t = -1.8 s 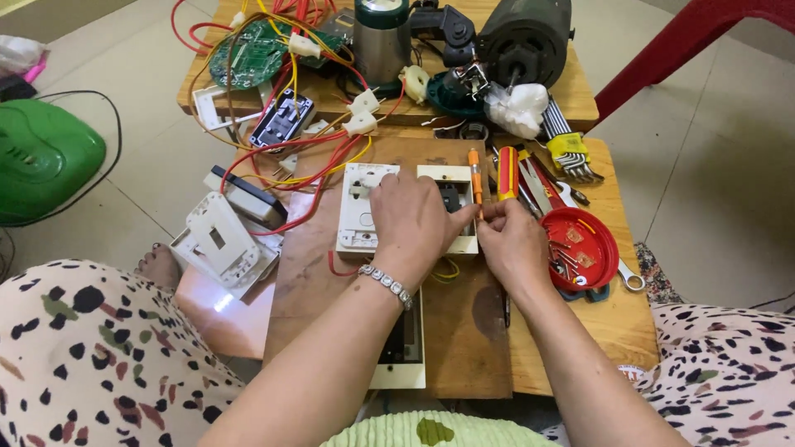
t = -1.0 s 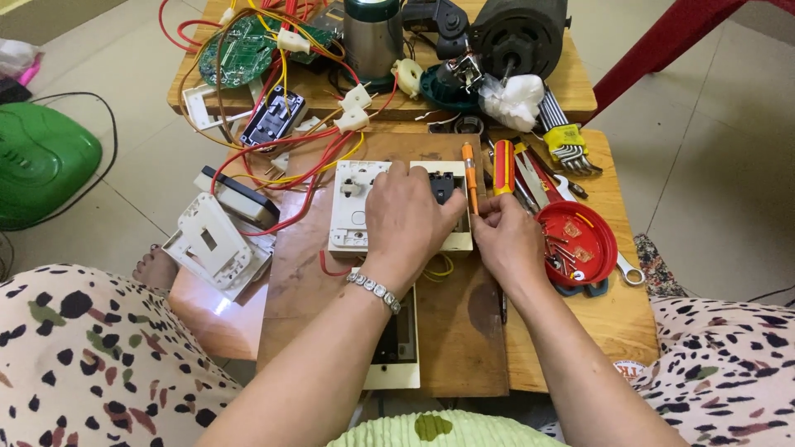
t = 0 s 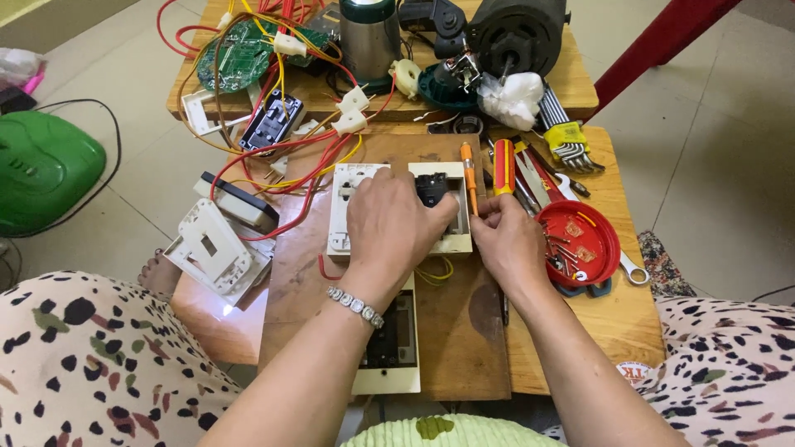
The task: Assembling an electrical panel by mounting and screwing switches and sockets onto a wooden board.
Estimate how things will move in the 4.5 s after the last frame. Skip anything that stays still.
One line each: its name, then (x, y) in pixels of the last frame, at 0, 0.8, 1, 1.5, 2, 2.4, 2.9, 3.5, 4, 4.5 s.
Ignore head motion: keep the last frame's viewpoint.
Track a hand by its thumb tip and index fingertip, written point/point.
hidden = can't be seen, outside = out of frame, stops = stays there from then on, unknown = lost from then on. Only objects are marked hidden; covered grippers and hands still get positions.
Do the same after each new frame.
orange tester screwdriver: (470, 175) (469, 176) (471, 177) (473, 176) (472, 175) (472, 177) (471, 176) (475, 160) (457, 153) (461, 167)
black circuit breaker switch: (431, 190) (443, 199) (440, 212) (422, 231) stops
left hand: (448, 195)/(409, 198) (459, 188)/(413, 199) (438, 177)/(410, 201) (432, 280)/(429, 274) (433, 279)/(428, 272) (449, 276)/(434, 275) (451, 274)/(436, 269) (466, 263)/(437, 260) (448, 171)/(444, 149) (463, 184)/(454, 161)
right hand: (475, 224)/(481, 218) (475, 226)/(480, 216) (475, 226)/(482, 218) (477, 223)/(484, 214) (477, 222)/(484, 214) (479, 223)/(485, 215) (478, 222)/(485, 215) (480, 214)/(483, 208) (456, 216)/(457, 206) (464, 217)/(460, 206)

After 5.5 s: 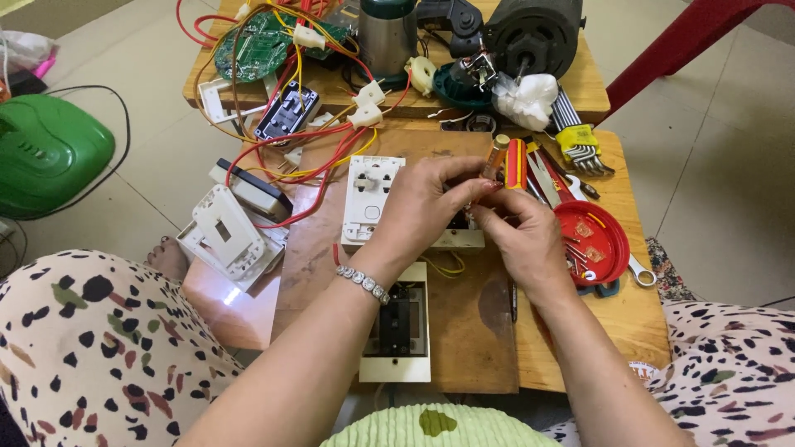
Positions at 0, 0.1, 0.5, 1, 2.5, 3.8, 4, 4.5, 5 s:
orange tester screwdriver: (493, 164) (495, 164) (490, 163) (492, 164) (488, 173) (504, 178) stops
left hand: (487, 186)/(485, 163) (489, 187)/(485, 164) (483, 185)/(486, 161) (478, 184)/(492, 161) (491, 187)/(494, 164) (442, 212)/(461, 185) stops
right hand: (471, 214)/(474, 203) (473, 210)/(475, 201) (469, 204)/(472, 202) (468, 207)/(474, 205) (473, 212)/(473, 207) (479, 203)/(484, 198) (484, 199)/(487, 192) stops

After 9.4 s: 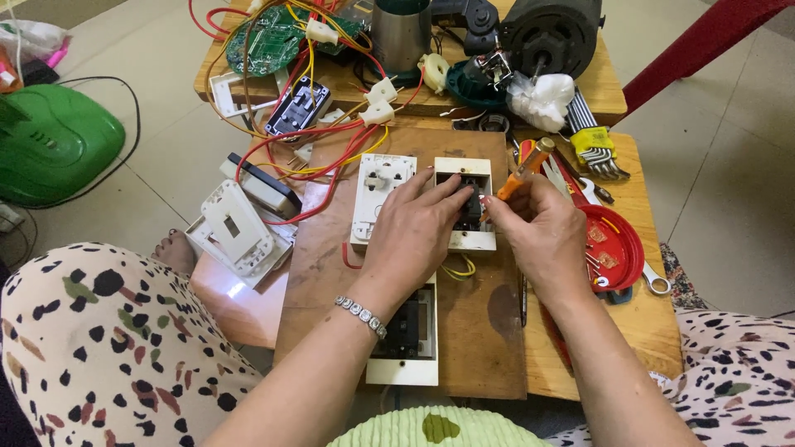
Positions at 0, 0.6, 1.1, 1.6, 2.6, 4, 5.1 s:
left hand: (455, 212)/(471, 188) (454, 211)/(473, 189) (454, 213)/(473, 189) (455, 210)/(473, 189) (453, 209)/(472, 190) (523, 176)/(531, 149) (525, 175)/(530, 156)
right hand: (494, 199)/(507, 195) (483, 204)/(499, 204) (486, 204)/(504, 191) (479, 207)/(496, 200) (495, 207)/(509, 201) (483, 213)/(485, 209) (493, 216)/(497, 227)

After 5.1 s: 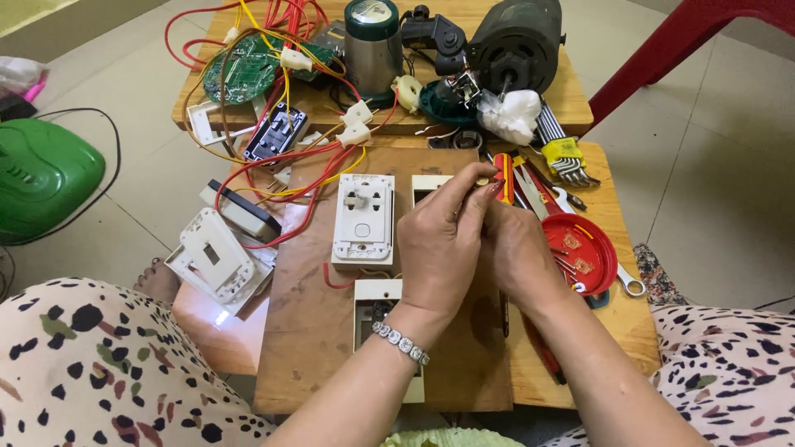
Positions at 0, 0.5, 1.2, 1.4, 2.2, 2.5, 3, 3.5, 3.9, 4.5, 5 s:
orange tester screwdriver: (484, 186) (479, 192) (476, 185) (473, 183) (455, 181) (451, 180) (481, 201) (520, 213) (508, 207) (434, 208) (419, 202)
left hand: (491, 190)/(494, 171) (488, 196)/(490, 177) (485, 184)/(487, 167) (484, 181)/(485, 167) (468, 183)/(466, 170) (463, 185)/(461, 168) (382, 182)/(379, 158) (365, 224)/(357, 204) (364, 229)/(358, 199) (359, 225)/(362, 214) (364, 228)/(366, 219)
right hand: (468, 228)/(472, 239) (466, 229)/(475, 235) (449, 183)/(445, 185) (447, 183)/(442, 184) (440, 189)/(441, 208) (437, 188)/(437, 209) (467, 153)/(461, 176) (527, 172)/(512, 209) (513, 174)/(504, 204) (420, 173)/(422, 208) (396, 178)/(404, 207)

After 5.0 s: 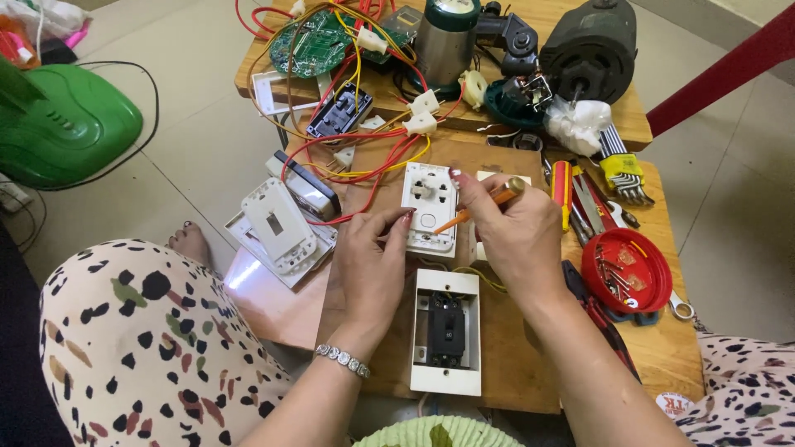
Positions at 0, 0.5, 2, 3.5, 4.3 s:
orange tester screwdriver: (482, 205) (440, 185) hidden hidden hidden
left hand: (410, 223)/(413, 214) (422, 231)/(428, 210) (424, 227)/(430, 229) (426, 226)/(427, 235) (423, 226)/(430, 222)
right hand: (462, 178)/(463, 208) (402, 175)/(441, 215) (413, 125)/(402, 174) (431, 117)/(417, 188) (432, 112)/(415, 170)

